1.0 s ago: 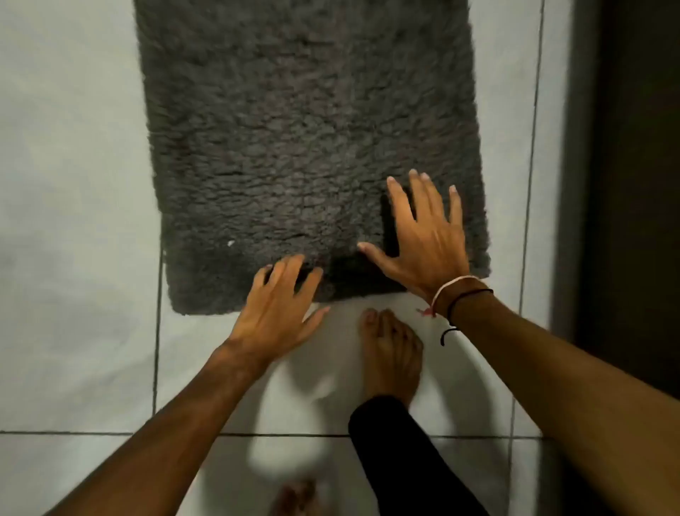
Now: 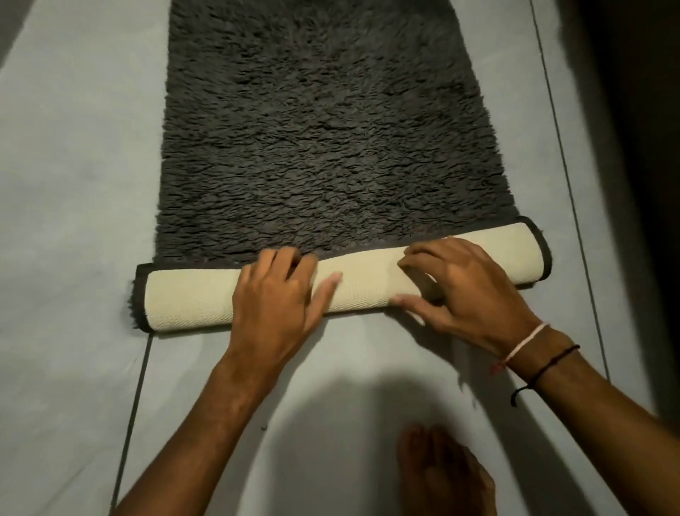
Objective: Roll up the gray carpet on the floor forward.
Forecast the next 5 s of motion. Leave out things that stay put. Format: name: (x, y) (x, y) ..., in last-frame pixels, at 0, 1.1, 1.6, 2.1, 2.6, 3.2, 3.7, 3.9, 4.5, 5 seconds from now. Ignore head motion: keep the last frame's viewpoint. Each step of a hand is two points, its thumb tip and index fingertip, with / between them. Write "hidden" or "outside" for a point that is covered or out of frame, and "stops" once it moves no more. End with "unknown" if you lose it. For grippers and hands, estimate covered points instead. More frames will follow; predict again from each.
gray shaggy carpet with cream backing: (335, 165) (327, 151) (333, 159) (336, 166) (337, 186) (341, 184) (343, 235) (336, 226) (343, 178) (345, 262)
left hand: (329, 277)/(310, 261) (287, 279)/(264, 256) (247, 314)/(275, 263) (251, 295)/(264, 235) (249, 299)/(285, 248) (295, 297)/(293, 201) (280, 320)/(302, 260) (284, 290)/(305, 210) (313, 240)/(320, 158) (319, 313)/(332, 231)
right hand: (395, 300)/(405, 271) (379, 287)/(399, 246) (408, 290)/(398, 248) (392, 307)/(381, 214) (393, 320)/(383, 252) (395, 286)/(387, 196) (398, 340)/(391, 259) (404, 301)/(401, 188) (388, 236)/(382, 160) (402, 303)/(389, 209)

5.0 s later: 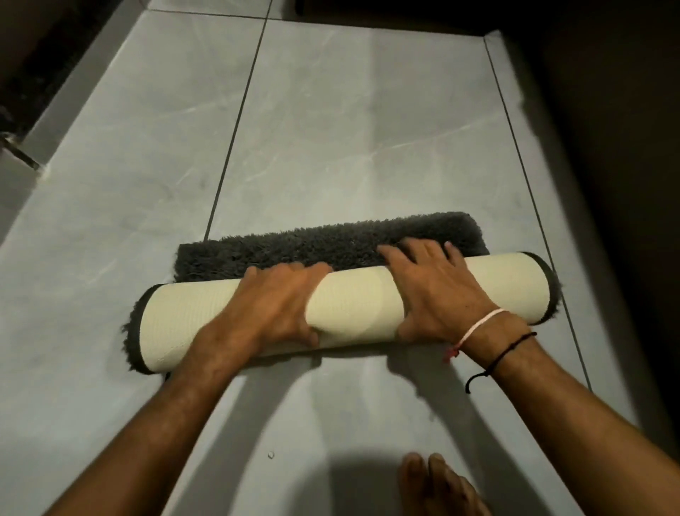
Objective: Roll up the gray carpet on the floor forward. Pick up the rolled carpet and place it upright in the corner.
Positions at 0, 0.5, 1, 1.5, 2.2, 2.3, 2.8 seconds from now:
gray shaggy carpet with cream backing: (345, 296) (337, 233) (339, 235) outside outside outside outside
left hand: (324, 342)/(335, 270) (330, 285)/(326, 192) (319, 287)/(317, 207) outside outside outside outside
right hand: (396, 333)/(383, 252) (402, 212)/(396, 193) (488, 188)/(458, 204) outside outside outside outside

